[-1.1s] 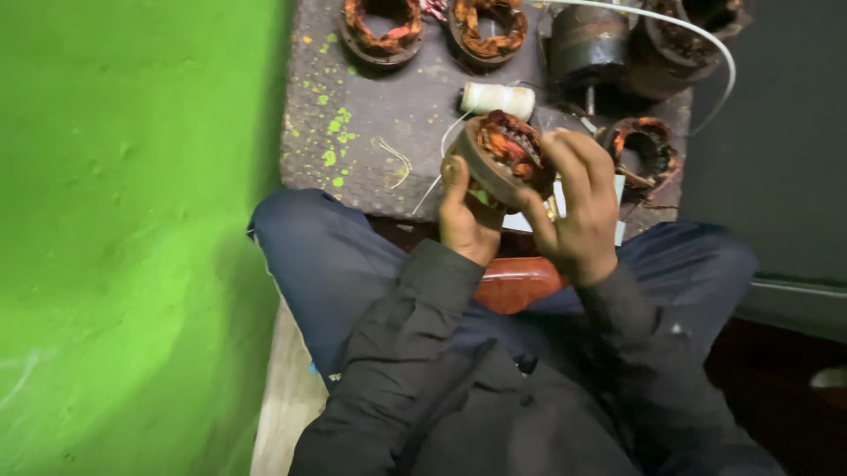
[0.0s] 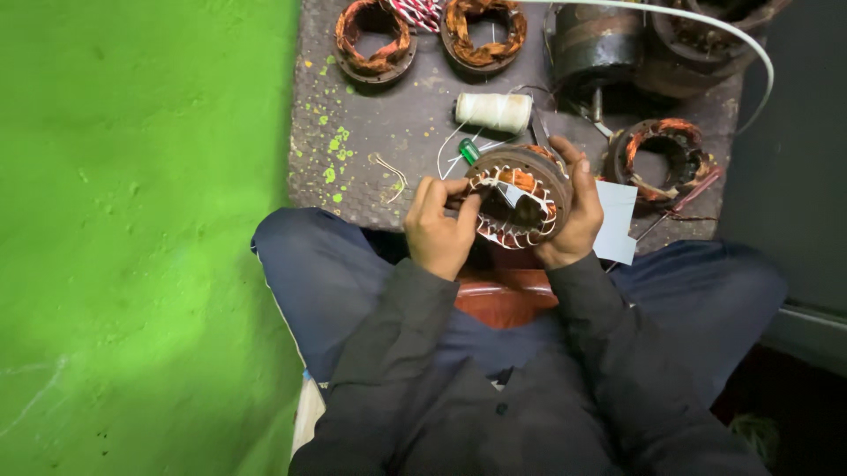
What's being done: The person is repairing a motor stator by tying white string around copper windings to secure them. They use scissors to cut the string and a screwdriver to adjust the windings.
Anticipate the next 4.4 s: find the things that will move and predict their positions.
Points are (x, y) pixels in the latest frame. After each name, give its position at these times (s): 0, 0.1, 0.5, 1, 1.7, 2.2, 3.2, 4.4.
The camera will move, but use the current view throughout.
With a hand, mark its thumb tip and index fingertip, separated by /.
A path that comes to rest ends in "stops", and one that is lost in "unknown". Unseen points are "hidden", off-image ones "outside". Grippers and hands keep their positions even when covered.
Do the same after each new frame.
motor stator with copper windings: (517, 196) (519, 197) (484, 206) (458, 211) (457, 215) (462, 213) (444, 202) (456, 201)
left hand: (477, 196)/(464, 186) (484, 198)/(465, 183) (412, 201)/(457, 161) (383, 201)/(445, 149) (383, 208)/(436, 151) (379, 200)/(441, 152) (366, 202)/(419, 157) (380, 196)/(428, 149)
right hand: (589, 162)/(554, 141) (592, 162)/(552, 141) (523, 222)/(533, 166) (652, 205)/(740, 142) (473, 181)/(467, 156) (615, 139)/(620, 142) (467, 249)/(510, 165) (732, 159)/(722, 89)

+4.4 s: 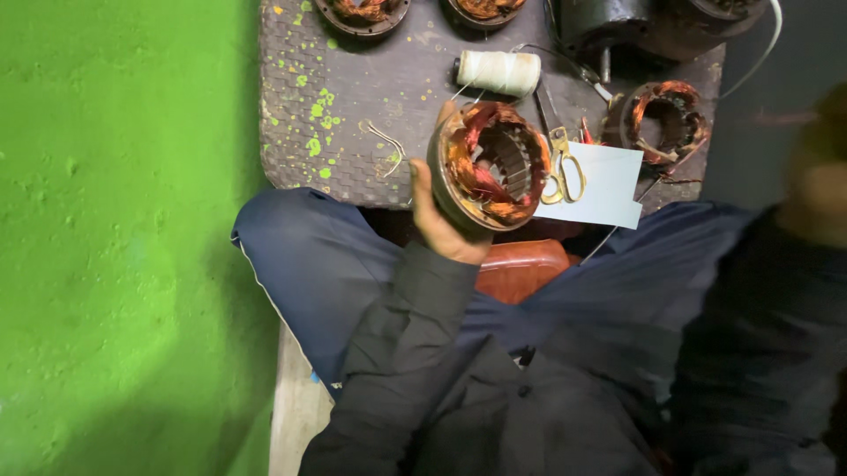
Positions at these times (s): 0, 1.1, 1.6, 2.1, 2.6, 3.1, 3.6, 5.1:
motor stator with copper windings: (491, 165) (485, 168) (538, 168) (539, 171) (524, 175) (518, 172) (503, 148) (491, 156)
left hand: (410, 161)/(451, 106) (450, 166)/(448, 131) (495, 173)/(496, 118) (489, 171)/(503, 111) (484, 176)/(481, 123) (480, 178)/(478, 168) (484, 169)/(477, 165) (360, 120)/(326, 86)
right hand: outside (539, 143)/(530, 111) (632, 108)/(566, 93) (627, 112)/(562, 93) (599, 115)/(552, 91) (617, 119)/(563, 83) (542, 181)/(568, 74) (497, 208)/(468, 166)

